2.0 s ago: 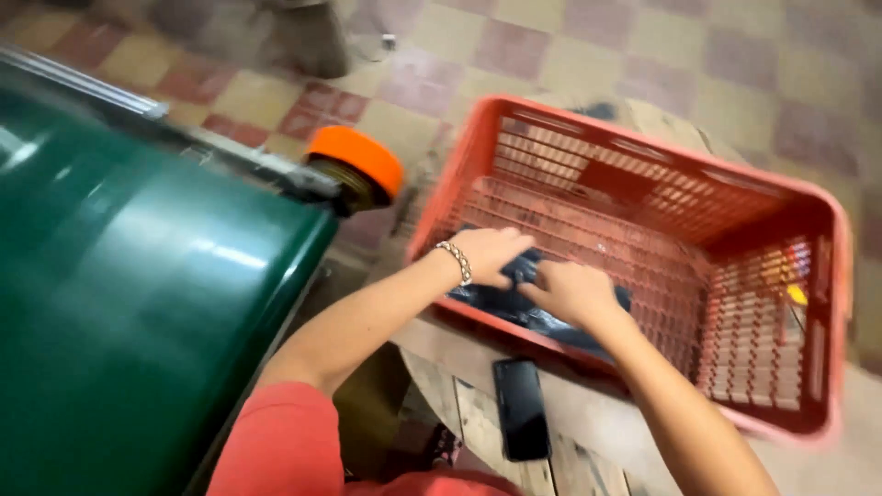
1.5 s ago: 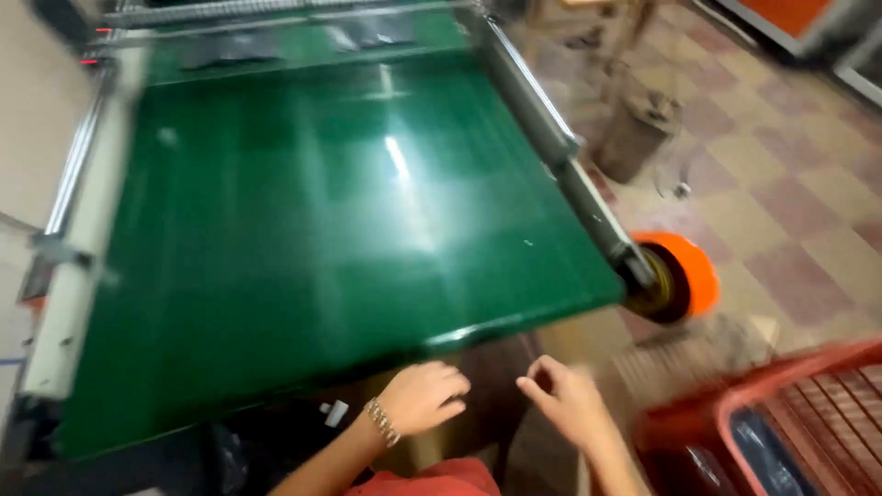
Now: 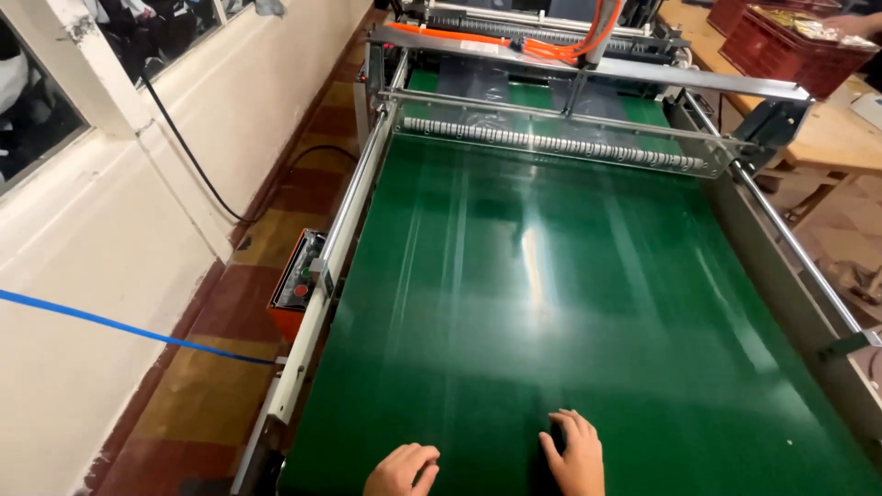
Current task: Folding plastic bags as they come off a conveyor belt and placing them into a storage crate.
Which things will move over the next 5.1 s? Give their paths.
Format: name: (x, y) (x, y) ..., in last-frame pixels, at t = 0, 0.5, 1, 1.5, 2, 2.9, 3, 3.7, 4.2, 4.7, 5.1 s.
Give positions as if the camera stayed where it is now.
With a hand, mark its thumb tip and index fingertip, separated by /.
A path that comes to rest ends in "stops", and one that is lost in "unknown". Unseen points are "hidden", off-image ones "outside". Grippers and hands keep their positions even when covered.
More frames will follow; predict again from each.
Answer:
black plastic bag: (471, 94) (471, 94) (471, 94) (471, 94) (454, 337) (459, 375) (458, 390) (450, 352) (457, 348) (453, 379) (458, 383)
left hand: (433, 464)/(438, 462) (443, 466)/(445, 464) (457, 480)/(458, 475) outside/(487, 472) (506, 480)/(498, 462) outside/(393, 492) (395, 447)/(397, 435) (408, 297)/(400, 292) (397, 313)/(414, 322) (384, 358)/(365, 346) (453, 395)/(441, 353)
right hand: (543, 435)/(552, 417) (553, 435)/(556, 419) (568, 426)/(567, 416) (577, 445)/(577, 430) (552, 448)/(550, 427) outside (555, 481)/(560, 478) (498, 304)/(506, 280) (497, 309)/(494, 290) (510, 417)/(508, 408) (443, 396)/(459, 357)

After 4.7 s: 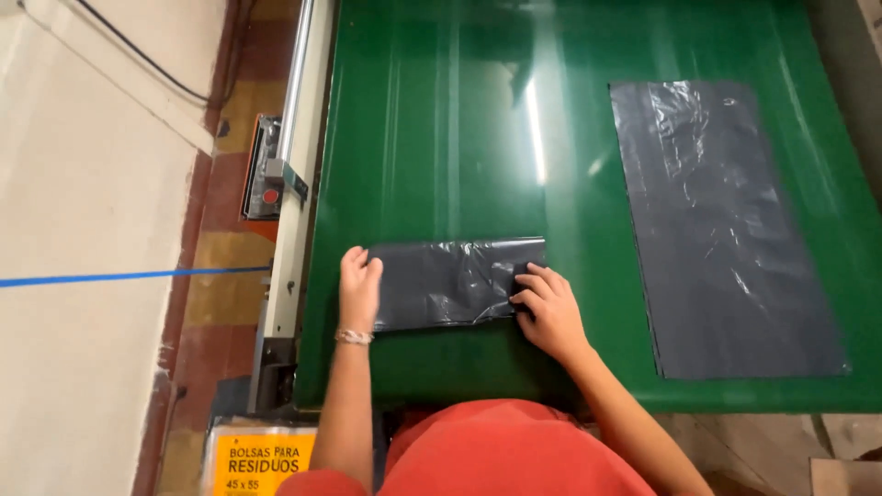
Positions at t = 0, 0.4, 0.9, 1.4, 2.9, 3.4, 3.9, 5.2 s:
black plastic bag: (452, 284) (459, 287) (463, 296) (497, 293) (504, 288) stops
black plastic bag: (717, 227) (717, 227) (717, 227) (717, 227) (757, 276) (685, 256) (661, 243) (687, 276)
left hand: (378, 261)/(356, 248) (458, 291)/(440, 248) (413, 347)/(403, 344) (455, 276)/(438, 281) unknown
right hand: (519, 309)/(517, 302) (446, 296)/(460, 252) (437, 360)/(426, 320) (503, 315)/(499, 300) (863, 380)/(838, 364) (762, 236)/(775, 236) (712, 192)/(728, 161) (706, 293)/(707, 264)

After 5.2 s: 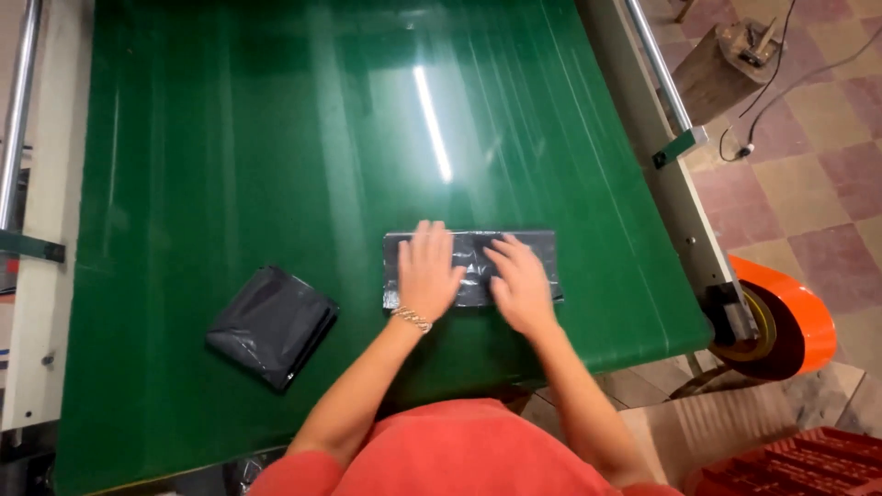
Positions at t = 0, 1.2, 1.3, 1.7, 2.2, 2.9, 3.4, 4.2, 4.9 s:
black plastic bag: (271, 327) (271, 327) (271, 327) (271, 327) (271, 327) (274, 330) (275, 351) outside outside
black plastic bag: (471, 269) (476, 270) (476, 281) (491, 283) (497, 296) (285, 311) (289, 333) outside outside
left hand: (456, 267)/(444, 233) (435, 326)/(426, 328) (455, 337)/(446, 335) (466, 266)/(448, 273) (473, 295)/(455, 292) (264, 289)/(242, 288) (284, 313)/(271, 302) (497, 456)/(490, 462) outside
right hand: (493, 281)/(488, 253) (447, 331)/(445, 298) (453, 346)/(444, 322) (514, 302)/(507, 301) (511, 313)/(518, 303) (317, 313)/(329, 303) (302, 328)/(311, 272) outside outside

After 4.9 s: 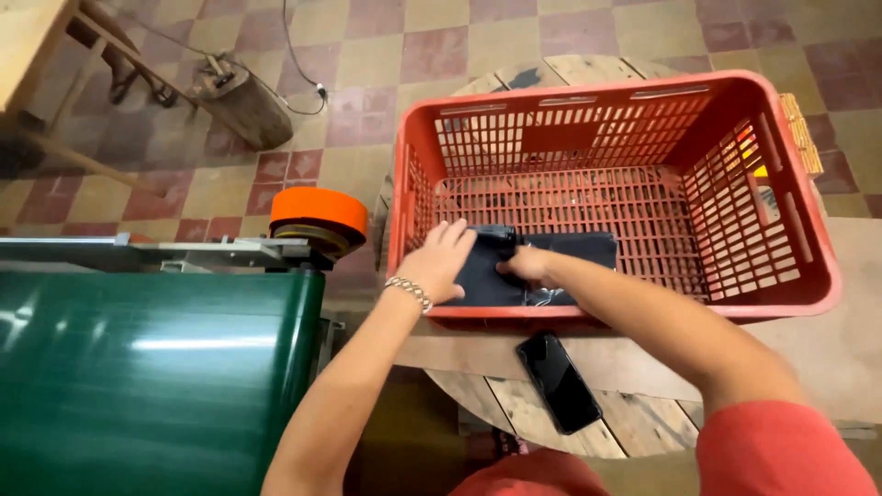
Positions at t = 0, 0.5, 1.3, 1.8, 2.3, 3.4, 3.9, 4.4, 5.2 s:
black plastic bag: (482, 267) (472, 266) (408, 302) hidden hidden hidden hidden hidden hidden
left hand: (459, 297)/(470, 235) (463, 304)/(487, 239) outside unknown
right hand: (489, 271)/(489, 263) (494, 254)/(521, 263) (338, 443)/(344, 436) outside outside outside outside outside outside

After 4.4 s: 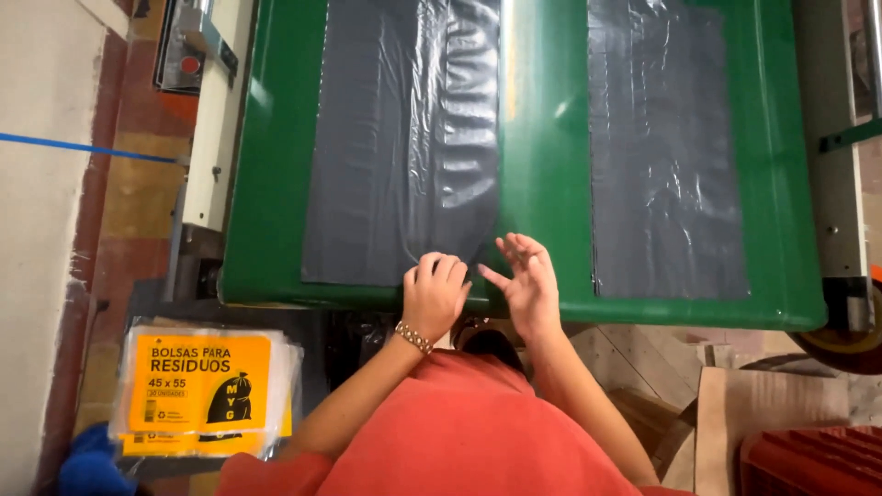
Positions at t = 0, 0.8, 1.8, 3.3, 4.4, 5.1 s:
black plastic bag: (407, 138) (416, 154) (413, 138) (415, 178) (443, 194) (430, 192)
black plastic bag: (664, 149) (664, 149) (664, 149) (664, 149) (664, 149) (647, 162)
left hand: (471, 281)/(462, 266) (340, 301)/(344, 293) (343, 54)/(332, 57) (416, 187)/(386, 144) (418, 169)/(398, 172) (628, 319)/(632, 266)
right hand: (529, 260)/(518, 240) (499, 294)/(491, 284) (470, 80)/(481, 38) (406, 186)/(424, 138) (480, 233)/(466, 227) (709, 268)/(715, 274)

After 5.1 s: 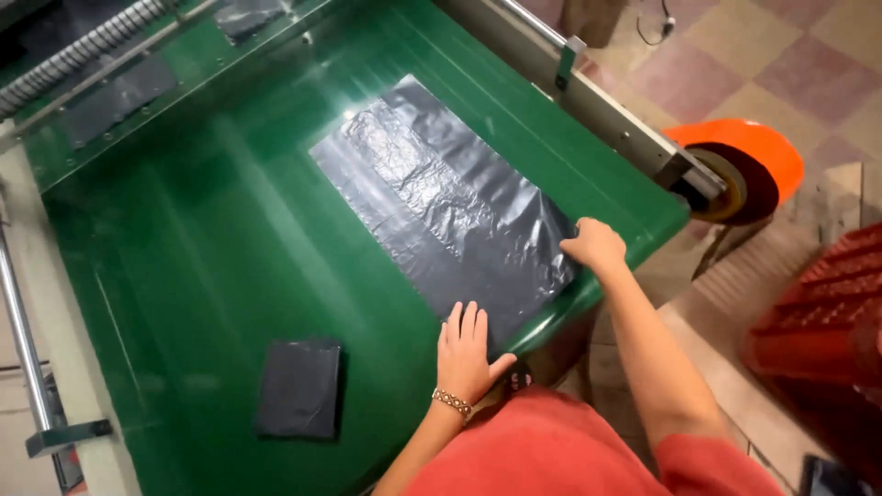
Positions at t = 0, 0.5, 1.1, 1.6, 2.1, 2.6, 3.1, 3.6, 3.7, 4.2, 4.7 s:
black plastic bag: (448, 214) (457, 232) (436, 227) (436, 228) (438, 241) (442, 246) (462, 251) (484, 244) (484, 246) (486, 258) (360, 345)
left hand: (515, 358)/(482, 314) (467, 359)/(462, 350) (351, 199)/(341, 200) (356, 199)/(330, 194) (322, 252)/(362, 240) (402, 290)/(373, 271) (459, 302)/(455, 301) (452, 228)/(438, 239) (450, 228)/(431, 231) (449, 275)/(441, 275) (286, 384)/(264, 372)
right hand: (562, 245)/(576, 242) (580, 242)/(569, 242) (449, 118)/(459, 144) (435, 155)/(438, 136) (479, 208)/(469, 204) (501, 231)/(491, 230) (453, 305)/(437, 295) (506, 249)/(500, 250) (501, 253)/(498, 251) (501, 265)/(511, 233) (366, 363)/(365, 347)

